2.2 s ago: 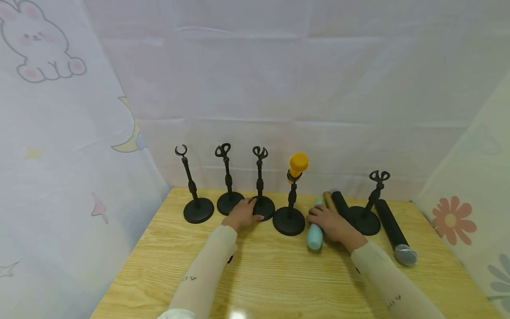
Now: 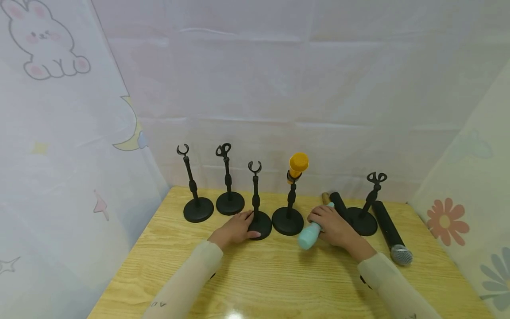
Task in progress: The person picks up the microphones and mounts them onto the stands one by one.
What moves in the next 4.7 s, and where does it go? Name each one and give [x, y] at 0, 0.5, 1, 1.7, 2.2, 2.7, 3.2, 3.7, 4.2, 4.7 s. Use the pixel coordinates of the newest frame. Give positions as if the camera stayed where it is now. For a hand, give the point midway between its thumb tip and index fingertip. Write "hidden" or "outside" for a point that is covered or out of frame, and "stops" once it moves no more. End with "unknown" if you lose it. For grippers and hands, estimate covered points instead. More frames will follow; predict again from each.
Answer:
light blue microphone: [316, 228] [317, 226] [317, 225] [319, 226] [319, 225] [319, 224] [317, 223] [321, 222] [324, 220] [326, 216]
black microphone stand: [256, 203] [257, 209] [258, 213] [261, 220] [264, 226] [268, 233] [274, 241] [282, 252] [288, 259] [291, 264]
left hand: [262, 225] [263, 232] [264, 236] unknown
right hand: [318, 229] [319, 230] [320, 228] [319, 229] [320, 228] [319, 226] [317, 225] [317, 221] [315, 216] [308, 213]

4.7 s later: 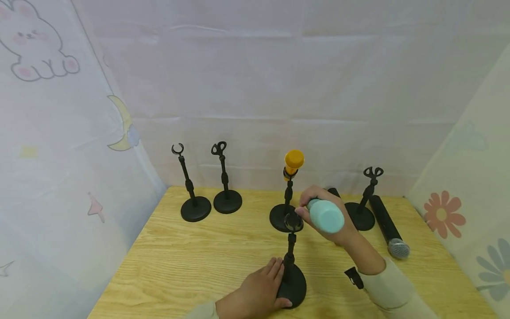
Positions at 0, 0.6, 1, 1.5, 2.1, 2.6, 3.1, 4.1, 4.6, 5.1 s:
light blue microphone: [322, 213] [316, 216] [309, 215] [299, 219] [299, 221] [298, 221] [299, 224] [300, 229] [300, 231] [301, 234]
right hand: [304, 210] [299, 215] [296, 214] [289, 218] stops

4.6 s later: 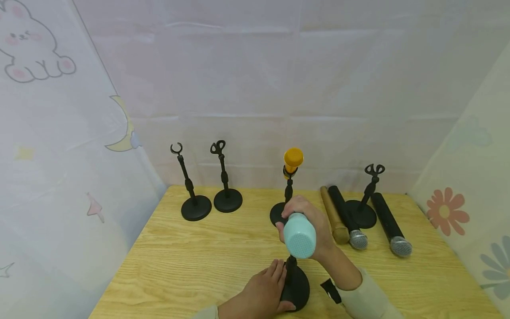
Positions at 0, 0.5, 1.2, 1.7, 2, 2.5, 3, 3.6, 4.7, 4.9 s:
right hand: [287, 218] [287, 219] [285, 223] [285, 223] [285, 224] [287, 222] [305, 230] [299, 267] [296, 291] [296, 290]

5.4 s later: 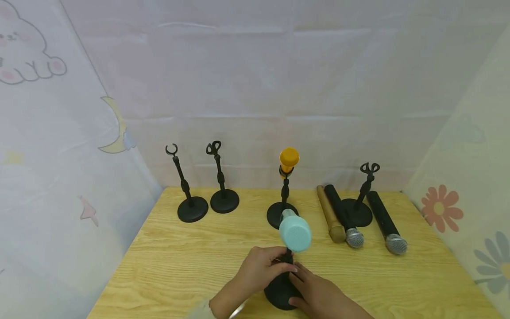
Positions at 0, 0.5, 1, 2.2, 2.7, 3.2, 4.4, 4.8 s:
light blue microphone: [293, 229] [293, 241] [294, 244] [293, 243] [293, 244] [293, 243] [283, 234] [269, 220]
black microphone stand: [288, 261] [286, 268] [286, 270] [286, 269] [286, 270] [285, 270] [277, 263] [268, 248]
left hand: [300, 266] [300, 265] [299, 265] [302, 264] [300, 265] [284, 279] [280, 279] [270, 267]
right hand: [293, 291] [293, 291] [293, 291] [291, 289] [292, 290] [292, 289] [286, 280] [276, 268]

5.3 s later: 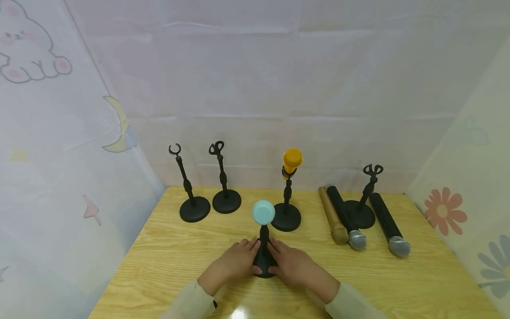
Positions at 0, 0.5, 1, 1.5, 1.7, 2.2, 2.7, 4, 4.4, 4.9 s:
light blue microphone: [264, 212] [258, 203] [255, 191] [252, 182] [251, 179] [249, 172] [252, 168] stops
black microphone stand: [264, 237] [260, 228] [256, 217] [254, 210] [253, 206] [252, 200] [253, 196] stops
left hand: [267, 258] [262, 250] [260, 238] [257, 231] [257, 228] [256, 221] [258, 218] [259, 214] [259, 214] [252, 214]
right hand: [273, 259] [270, 250] [267, 239] [264, 233] [263, 229] [261, 223] [263, 218] [263, 214] [263, 215] [271, 222]

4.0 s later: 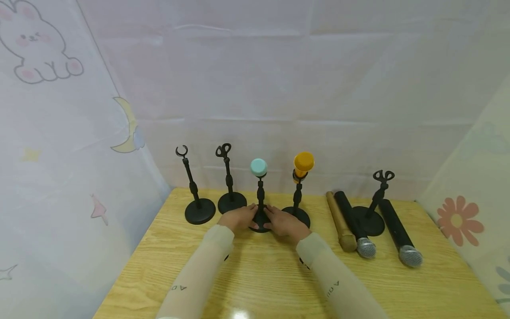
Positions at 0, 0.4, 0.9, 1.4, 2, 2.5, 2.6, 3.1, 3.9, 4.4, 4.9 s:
black microphone stand: [229, 181] [229, 181] [229, 181] [229, 181] [229, 181] [229, 182] [229, 181] [229, 182] [228, 183] [227, 187] [226, 191]
gold microphone: [339, 222] [339, 222] [339, 222] [339, 222] [339, 222] [339, 222] [339, 222] [341, 225] [329, 224] [331, 224] [332, 227]
left hand: [264, 218] [264, 217] [258, 218] [243, 215] [234, 208] [235, 204] [236, 203] [237, 202] [237, 205] [236, 207] [235, 211]
right hand: [269, 218] [269, 219] [277, 226] [294, 232] [326, 227] [345, 221] [344, 220] [342, 222] [332, 223] [332, 224] [331, 228]

